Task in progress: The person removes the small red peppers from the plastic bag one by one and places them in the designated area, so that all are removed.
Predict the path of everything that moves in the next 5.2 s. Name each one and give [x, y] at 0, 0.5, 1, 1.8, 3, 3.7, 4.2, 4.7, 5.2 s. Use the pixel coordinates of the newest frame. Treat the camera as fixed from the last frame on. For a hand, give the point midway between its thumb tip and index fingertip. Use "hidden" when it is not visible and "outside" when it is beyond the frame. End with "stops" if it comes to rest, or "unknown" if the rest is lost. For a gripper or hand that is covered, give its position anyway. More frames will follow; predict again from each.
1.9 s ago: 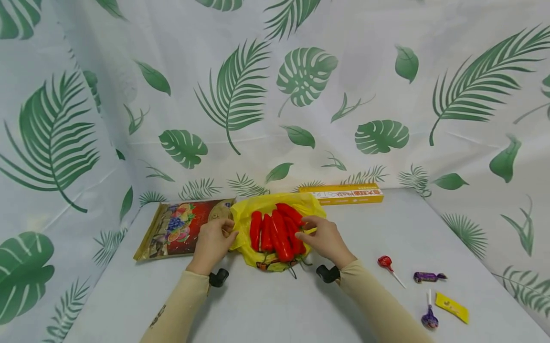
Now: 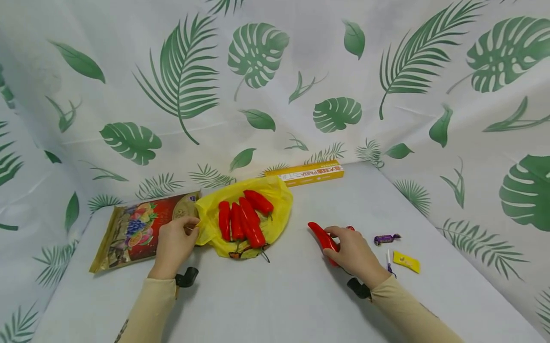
red pepper: [325, 242] [325, 239] [319, 241] [309, 243] stops
red pepper: [251, 228] [251, 228] [251, 228] [251, 228] [257, 233] [299, 245] [301, 246] [298, 248] [284, 251]
right hand: [332, 241] [334, 241] [330, 242] [268, 228] [269, 234] [312, 248] [315, 249] [313, 241] [290, 222]

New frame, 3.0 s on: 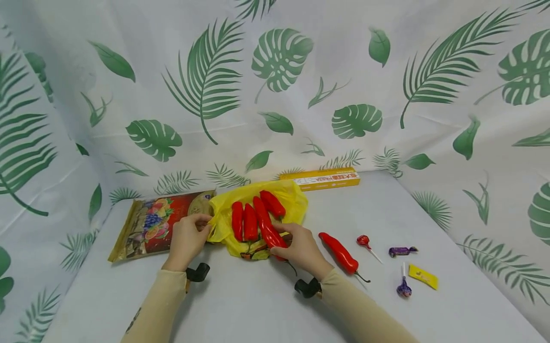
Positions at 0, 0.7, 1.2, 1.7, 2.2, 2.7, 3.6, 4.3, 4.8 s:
red pepper: [272, 235] [316, 251] [319, 251] [319, 253] [311, 255] stops
red pepper: [272, 204] [272, 204] [272, 204] [272, 204] [272, 204] [272, 204] [269, 202] [280, 222] [298, 250]
right hand: [282, 237] [324, 254] [328, 255] [327, 247] [304, 226] [284, 205] [280, 204] [291, 227] [312, 255]

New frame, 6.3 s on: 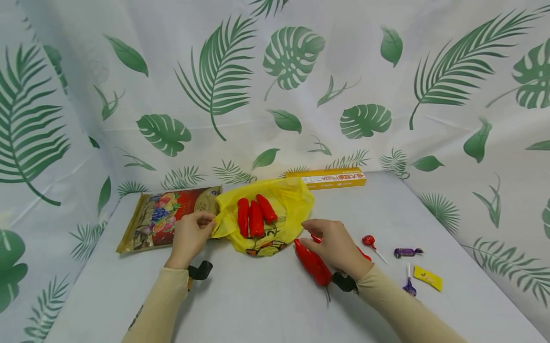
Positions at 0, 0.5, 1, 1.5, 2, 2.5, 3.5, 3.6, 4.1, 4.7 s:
red pepper: [267, 209] [267, 209] [265, 206] [263, 204] [266, 206] [281, 234] [302, 267] [304, 266] [302, 271] [302, 271]
right hand: [310, 233] [284, 214] [275, 205] [273, 206] [276, 209] [289, 235] [307, 277] [308, 277] [305, 266] [270, 224]

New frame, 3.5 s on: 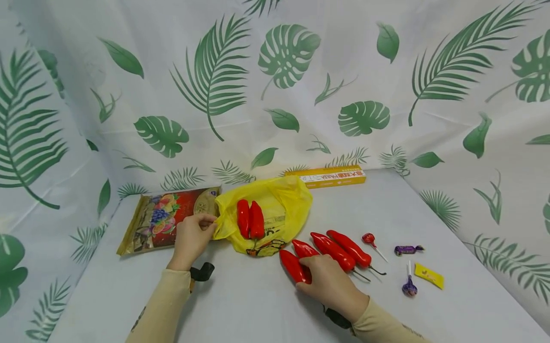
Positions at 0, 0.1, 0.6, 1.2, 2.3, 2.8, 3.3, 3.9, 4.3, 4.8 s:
red pepper: [256, 220] [256, 220] [256, 220] [256, 220] [255, 216] [264, 237] [273, 267] [283, 276] stops
right hand: [306, 276] [307, 277] [304, 266] [269, 224] [263, 219] [271, 241] [282, 274] [291, 286] [293, 287] [294, 281]

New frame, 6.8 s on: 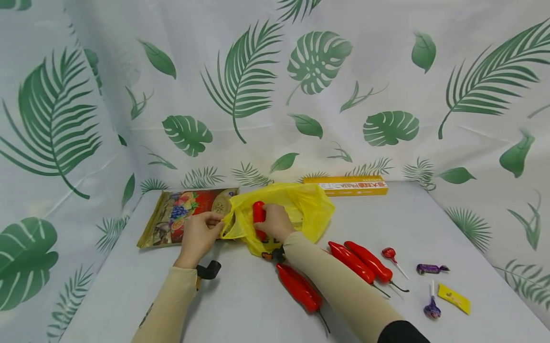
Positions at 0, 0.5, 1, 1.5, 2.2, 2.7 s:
blunt-tipped red pepper: [259, 219] [259, 219] [261, 219] [260, 228] [268, 276] [277, 293]
right hand: [267, 216] [267, 219] [269, 218] [266, 227] [273, 275] [284, 299]

